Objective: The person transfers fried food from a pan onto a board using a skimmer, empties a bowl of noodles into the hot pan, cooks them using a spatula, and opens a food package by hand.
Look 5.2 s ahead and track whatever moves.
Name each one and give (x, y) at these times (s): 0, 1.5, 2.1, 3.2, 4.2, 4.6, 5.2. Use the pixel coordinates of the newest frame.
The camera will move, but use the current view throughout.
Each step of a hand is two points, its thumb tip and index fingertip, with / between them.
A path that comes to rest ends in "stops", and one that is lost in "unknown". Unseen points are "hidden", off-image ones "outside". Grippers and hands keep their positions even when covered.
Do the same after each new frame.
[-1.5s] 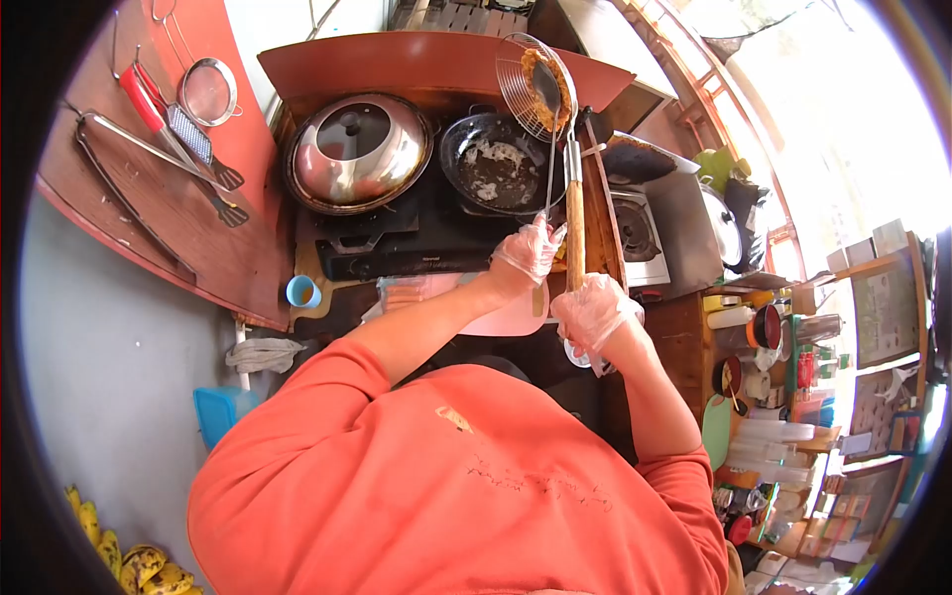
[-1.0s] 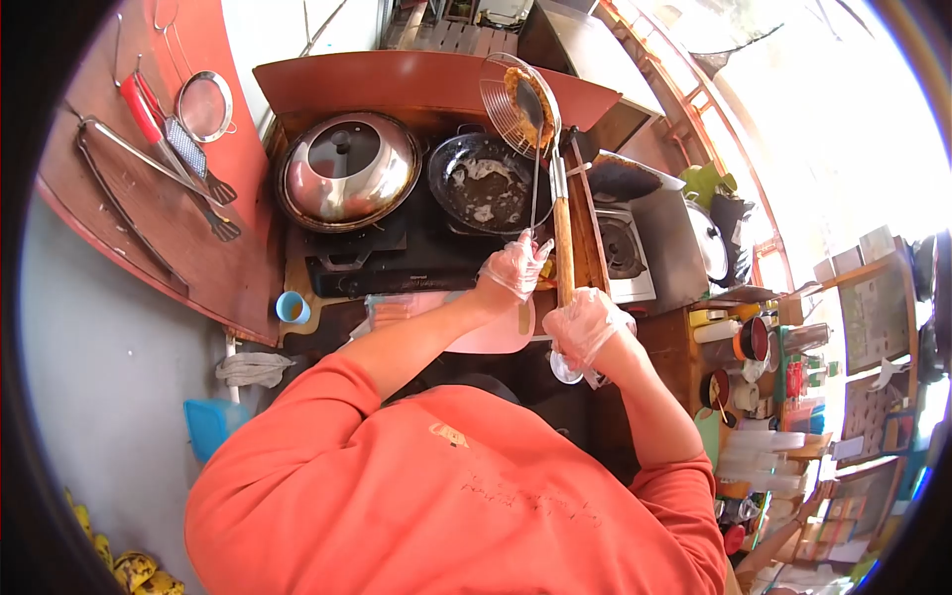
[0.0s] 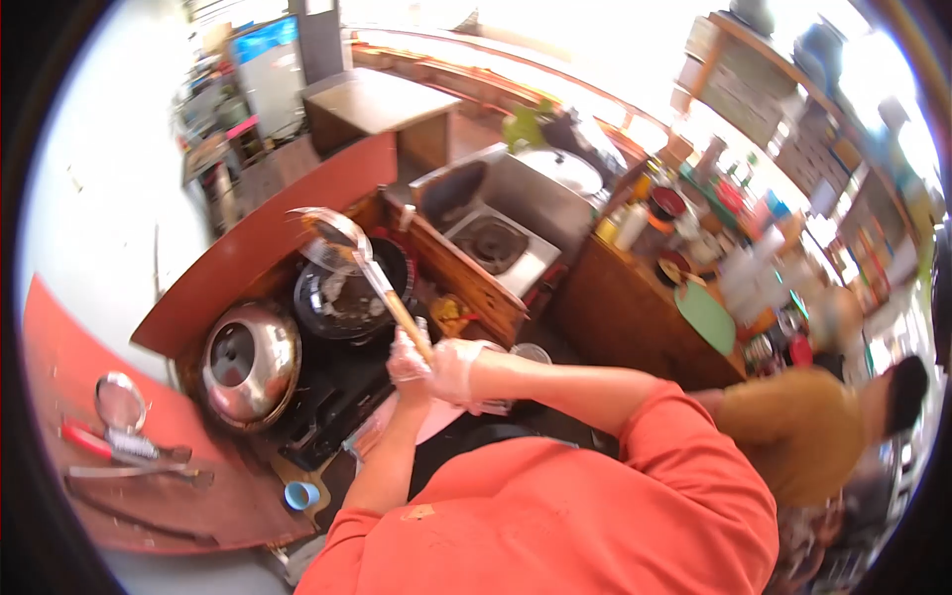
wire skimmer with wooden handle: (367, 265) (374, 279) (364, 295) (393, 295) (342, 272) (335, 257) (379, 292)
golden fried fritter: (333, 234) (344, 250) (321, 267) (353, 282) (292, 251) (284, 236) (344, 274)
metal spatula with pink handle: (378, 295) (385, 315) (374, 319) (394, 309) (363, 282) (364, 269) (381, 299)
left hand: (425, 334)/(407, 325) (419, 354)/(409, 356) (411, 358)/(404, 362) (432, 351)/(421, 355) (410, 342)/(398, 337) (410, 324)/(392, 315) (409, 346)/(406, 349)
right hand: (436, 380)/(453, 391) (433, 390)/(448, 388) (449, 396)/(468, 401) (466, 379)/(479, 388) (433, 382)/(450, 389) (433, 381)/(458, 387) (435, 361)/(444, 369)

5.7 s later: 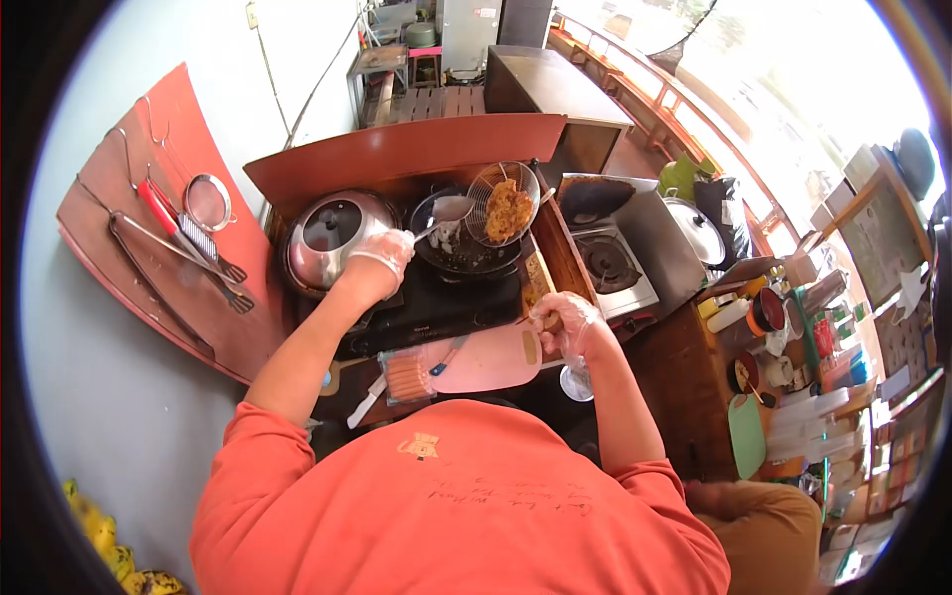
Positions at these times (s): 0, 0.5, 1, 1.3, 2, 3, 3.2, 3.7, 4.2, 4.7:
wire skimmer with wooden handle: (524, 244) (512, 228) (480, 236) (488, 248) (666, 260) (763, 441) (760, 434) (767, 420) (772, 414) (783, 408)
golden fried fritter: (507, 211) (493, 196) (468, 208) (480, 204) (685, 217) (751, 433) (753, 426) (760, 416) (754, 431) (752, 431)
metal spatula with pink handle: (427, 231) (444, 260) stops
left hand: (406, 256)/(403, 252) (422, 276)/(419, 279) (490, 263)/(500, 275) (479, 272)/(483, 271) (617, 318)/(609, 301) (744, 443)/(742, 443) (740, 443)/(738, 442) (742, 432)/(740, 431) (746, 427)/(742, 424) (757, 416)/(754, 410)
right hand: (539, 306)/(538, 312) (527, 304)/(525, 311) (491, 304)/(489, 317) (476, 333)/(473, 357) (654, 434)/(652, 447) outside (738, 553)/(755, 561) (762, 526)/(758, 528) (698, 541)/(689, 546) (682, 548)/(675, 554)

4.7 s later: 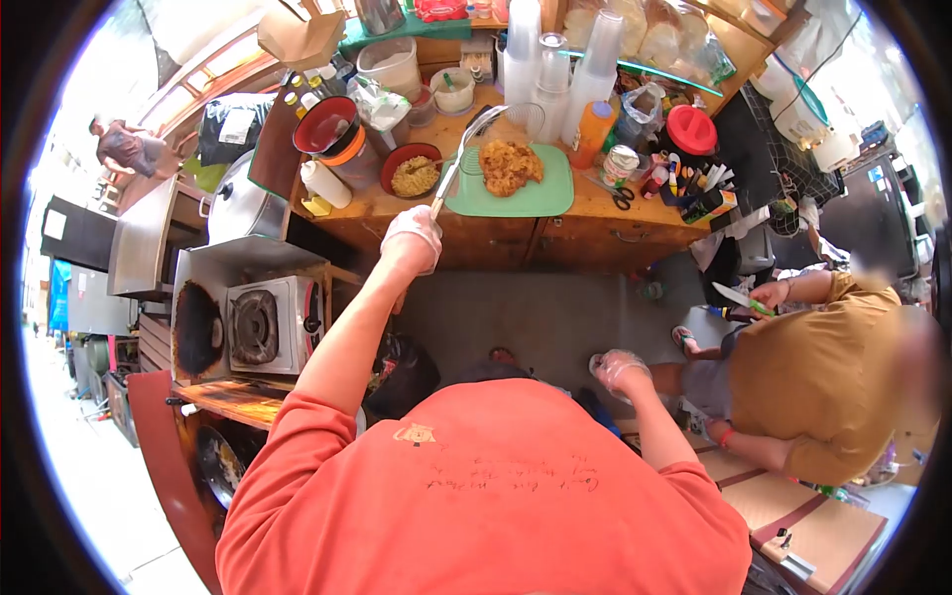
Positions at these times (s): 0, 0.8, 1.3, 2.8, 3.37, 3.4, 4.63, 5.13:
wire skimmer with wooden handle: (454, 165) (326, 209) (207, 545) outside (284, 588) (285, 588) (297, 590) (297, 590)
domed steel wok lid: (247, 561) (247, 561) (247, 561) (213, 526) (236, 557) (241, 559) (249, 561) (249, 561)
left hand: (437, 232)/(428, 231) (327, 327)/(330, 317) (252, 593)/(252, 585) outside outside outside (295, 557)/(298, 553) (257, 552)/(255, 556)
right hand: (599, 371)/(607, 371) (496, 365)/(504, 356) (388, 456)/(402, 444) (194, 547)/(186, 536) (217, 573)/(210, 562) (222, 575)/(215, 564) (239, 315)/(238, 320) (376, 216)/(393, 203)

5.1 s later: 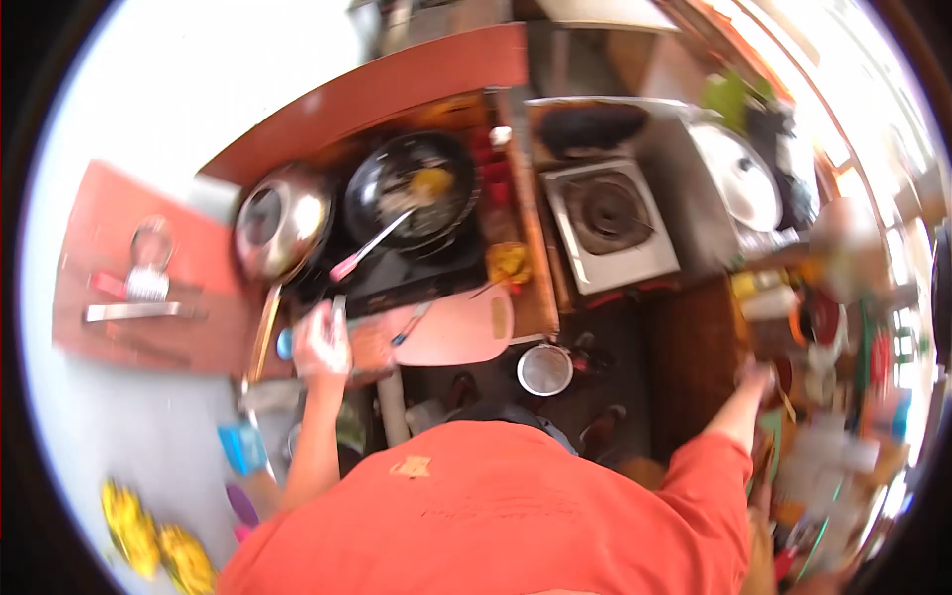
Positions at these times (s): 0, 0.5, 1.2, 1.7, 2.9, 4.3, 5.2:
metal spatula with pink handle: (382, 235) (382, 216) (322, 258) (301, 271) (369, 277) (370, 289) (370, 289)
red and black bowl: (776, 378) (773, 387) (737, 371) (666, 276) (625, 238) (472, 275) (478, 192)
clump of yellow noodles: hidden hidden (737, 364) (677, 274) (636, 234) (478, 279) (482, 201)
small metal spoon: (784, 404) (784, 404) (762, 371) (682, 251) (627, 187) (435, 304) (439, 189)
left hand: (344, 316)/(333, 308) (344, 234)/(349, 239) (294, 314)/(293, 303) (282, 333)/(274, 321) (361, 322)/(372, 315) (423, 279)/(410, 273) (440, 192)/(426, 195)
right hand: (741, 360)/(749, 371) (771, 379)/(771, 380) (724, 377)/(713, 369) (667, 312)/(669, 309) (650, 273)/(650, 275) (512, 321)/(514, 316) (507, 235)/(518, 232)

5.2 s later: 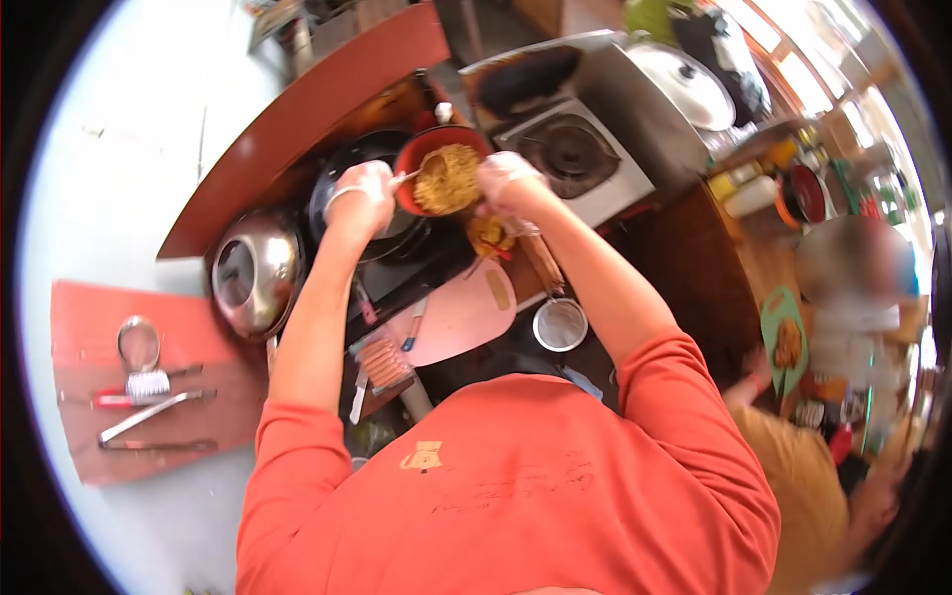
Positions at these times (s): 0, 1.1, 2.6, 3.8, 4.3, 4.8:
red and black bowl: (442, 171) (421, 154) (408, 156) (412, 142) (383, 153) (374, 161)
clump of yellow noodles: (448, 178) (429, 163) (419, 163) (427, 154) (392, 161) (384, 161)
small metal spoon: (406, 177) (386, 174) (363, 169) (365, 190) (335, 170) (334, 176)
left hand: (405, 183)/(391, 191) (385, 169)/(374, 180) (347, 170)/(344, 175) (348, 203)/(349, 195) (320, 185)/(323, 184) (321, 191)/(325, 191)
right hand: (483, 203)/(493, 198) (466, 175)/(470, 179) (460, 165)/(458, 168) (456, 165)/(450, 170) (434, 167)/(429, 171) (418, 176)/(415, 176)

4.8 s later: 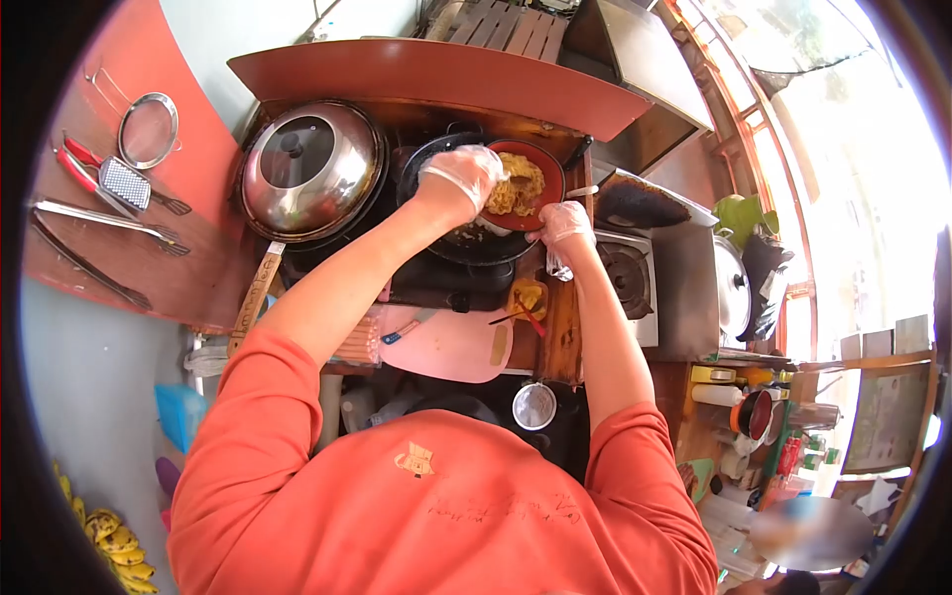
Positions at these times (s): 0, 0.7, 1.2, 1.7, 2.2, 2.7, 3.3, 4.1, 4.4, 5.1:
red and black bowl: (521, 184) (510, 172) (486, 172) (475, 171) (474, 158) (478, 160) (495, 151) (501, 153) (501, 159) (482, 153)
clump of yellow noodles: (515, 184) (504, 183) (486, 194) (477, 197) (476, 199) stops
small metal spoon: (507, 177) hidden hidden hidden hidden (451, 209) (461, 196) (471, 208) (453, 188) hidden
left hand: (486, 178)/(483, 178) (478, 140)/(475, 145) (454, 165)/(454, 170) (449, 169)/(449, 173) (450, 172)/(450, 175) (444, 183)/(443, 187) (441, 194)/(441, 195) (451, 202)/(454, 201) (432, 189)/(432, 189) (436, 175)/(436, 176)
right hand: (546, 229)/(541, 226) (547, 201)/(550, 197) (520, 181)/(525, 180) (504, 167)/(511, 163) (515, 159)/(522, 137) (519, 159)/(525, 134) (532, 154)/(542, 127) (536, 156)/(542, 146) (538, 162)/(547, 139) (523, 164)/(531, 131)

